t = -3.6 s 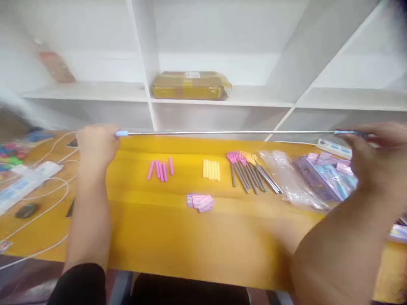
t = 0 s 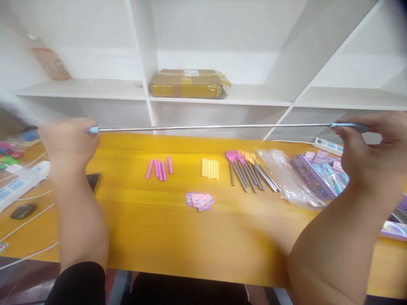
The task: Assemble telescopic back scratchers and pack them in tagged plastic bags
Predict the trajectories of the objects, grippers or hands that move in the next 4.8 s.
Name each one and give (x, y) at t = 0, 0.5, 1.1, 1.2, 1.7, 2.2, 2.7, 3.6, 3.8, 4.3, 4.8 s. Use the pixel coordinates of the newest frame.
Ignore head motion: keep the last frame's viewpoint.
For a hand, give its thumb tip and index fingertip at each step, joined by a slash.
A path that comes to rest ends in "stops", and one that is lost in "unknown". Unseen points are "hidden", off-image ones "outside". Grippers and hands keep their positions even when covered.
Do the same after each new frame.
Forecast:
blue telescopic back scratcher: (215, 127) (210, 132) (193, 162) (193, 162) (198, 161) (195, 154) (196, 156) (197, 159) stops
clear plastic bag: hidden hidden hidden hidden hidden hidden hidden hidden hidden (308, 168) (280, 163)
left hand: (90, 129)/(89, 139) (106, 138)/(107, 147) (172, 166)/(174, 172) (172, 166)/(174, 172) (190, 166)/(183, 170) (188, 160)/(185, 163) (190, 162)/(186, 165) (191, 164)/(185, 169) (191, 164)/(186, 169) (189, 165)/(186, 163) (190, 166)/(188, 162)
right hand: (329, 122)/(339, 125) (301, 130)/(306, 130) (216, 157)/(217, 163) (216, 157)/(217, 162) (215, 154)/(219, 153) (273, 166)/(285, 164) (284, 175)/(303, 176) (286, 171)/(294, 178) (297, 176)/(301, 180) (297, 173)/(310, 183) unknown

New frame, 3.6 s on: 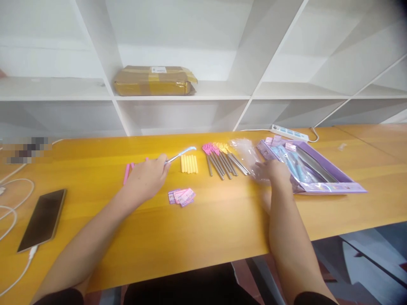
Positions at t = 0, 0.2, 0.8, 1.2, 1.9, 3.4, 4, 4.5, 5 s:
blue telescopic back scratcher: (172, 158) (173, 160) (172, 159) (174, 160) (190, 167) (194, 176) (199, 177) (196, 179) (185, 164)
clear plastic bag: hidden hidden (268, 152) (246, 152) (203, 151) (126, 134) (142, 140) (165, 141) (141, 130)
left hand: (167, 164)/(162, 170) (168, 165)/(163, 170) (166, 166)/(164, 164) (167, 166)/(165, 162) (196, 177)/(196, 178) (154, 140)/(151, 147) (163, 144)/(160, 152) (188, 170)/(182, 161) (168, 149)/(163, 145)
right hand: (252, 158)/(258, 163) (261, 161)/(264, 164) (260, 158)/(270, 165) unknown

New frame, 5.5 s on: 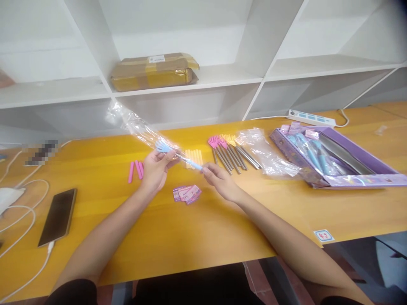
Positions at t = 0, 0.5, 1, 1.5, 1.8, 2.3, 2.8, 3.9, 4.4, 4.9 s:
blue telescopic back scratcher: (182, 158) (174, 154) (173, 154) (170, 156) (169, 154) (175, 155) (183, 154) (185, 157) stops
clear plastic bag: (148, 136) (145, 137) (167, 148) (164, 151) (165, 150) (169, 149) (178, 146) (178, 147) (179, 148) (182, 149)
left hand: (175, 151)/(172, 150) (166, 146)/(162, 146) (185, 159)/(183, 158) (184, 158)/(179, 158) (179, 153)/(172, 154) (189, 162)/(181, 158) (201, 184)/(196, 168) (203, 182)/(200, 170) stops
right hand: (203, 168)/(204, 175) (202, 171)/(202, 170) (199, 175)/(207, 168) (205, 169)/(207, 166) (208, 174)/(207, 162) (202, 178)/(203, 178) (202, 175)/(203, 176) (203, 173)/(207, 180) (205, 171)/(207, 179) (201, 179)/(206, 182)

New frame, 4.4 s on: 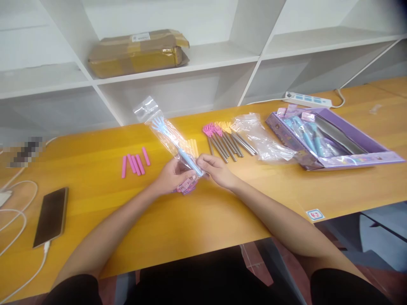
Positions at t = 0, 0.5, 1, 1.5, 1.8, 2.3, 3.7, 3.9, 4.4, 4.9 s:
blue telescopic back scratcher: (177, 148) (179, 149) (182, 150) (182, 150) (182, 150) (183, 152) (184, 152) (181, 150) (168, 206) (170, 224)
clear plastic bag: (170, 139) (174, 140) (176, 140) (176, 141) (177, 141) (180, 143) (181, 144) (179, 144) (166, 199) (169, 219)
left hand: (197, 173)/(192, 164) (195, 172)/(193, 163) (195, 175)/(194, 164) (194, 175)/(192, 167) (195, 175)/(193, 167) (196, 178)/(193, 168) (188, 175)/(191, 166) (181, 166)/(184, 159) (156, 165)/(151, 159) (155, 171)/(156, 175)
right hand: (198, 162)/(201, 170) (194, 170)/(201, 173) (194, 175)/(200, 174) (194, 174)/(198, 174) (195, 174)/(197, 175) (196, 176)/(197, 178) (195, 164)/(195, 165) (188, 174)/(188, 164) (177, 219)/(181, 212) (193, 188)/(189, 178)

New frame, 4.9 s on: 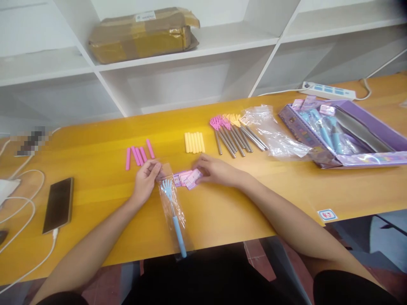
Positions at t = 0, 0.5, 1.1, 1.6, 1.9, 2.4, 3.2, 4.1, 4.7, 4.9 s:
blue telescopic back scratcher: (174, 218) (182, 236) (183, 237) (182, 238) (182, 238) (183, 238) (183, 232) (178, 236) stops
clear plastic bag: (173, 213) (182, 229) (182, 231) (182, 233) (181, 233) (183, 233) (183, 227) (179, 230) stops
pink paper tag: (194, 177) (188, 166) (177, 174) (176, 182) (175, 189) (179, 188) (181, 182) stops
left hand: (160, 164)/(160, 168) (174, 174)/(176, 182) (172, 170)/(180, 179) (173, 172)/(179, 179) (172, 172)/(181, 178) (175, 176)/(183, 181) (184, 187)/(188, 182) (185, 192)/(188, 187) (185, 188)/(186, 183) (185, 188)/(183, 187)
right hand: (198, 182)/(194, 172) (193, 165)/(193, 166) (184, 175)/(184, 172) (183, 180)/(178, 179) (185, 183)/(177, 184) (185, 176)/(184, 177) (188, 179)/(187, 181) (191, 191)/(188, 190) (186, 186)/(184, 178) (181, 191)/(178, 179)

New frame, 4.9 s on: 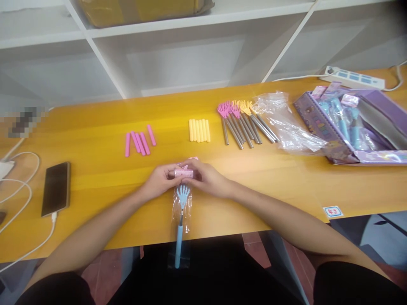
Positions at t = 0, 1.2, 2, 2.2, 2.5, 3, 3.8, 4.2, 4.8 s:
blue telescopic back scratcher: (181, 225) (185, 231) (180, 232) (211, 198) outside outside (363, 125) stops
clear plastic bag: (181, 220) (185, 226) (181, 225) (212, 192) outside outside (362, 120) stops
pink paper tag: (183, 174) (186, 181) (183, 183) (226, 144) outside outside (361, 94) stops
left hand: (187, 178)/(185, 177) (182, 187)/(190, 181) (180, 194)/(185, 181) (180, 186)/(188, 174) (181, 184)/(188, 182) (181, 185)/(186, 185) (180, 187)/(184, 186) (181, 185)/(185, 185) (181, 180)/(182, 182)
right hand: (183, 181)/(180, 168) (192, 185)/(182, 175) (172, 235)/(179, 230) (212, 198)/(211, 200) outside/(403, 76) unknown

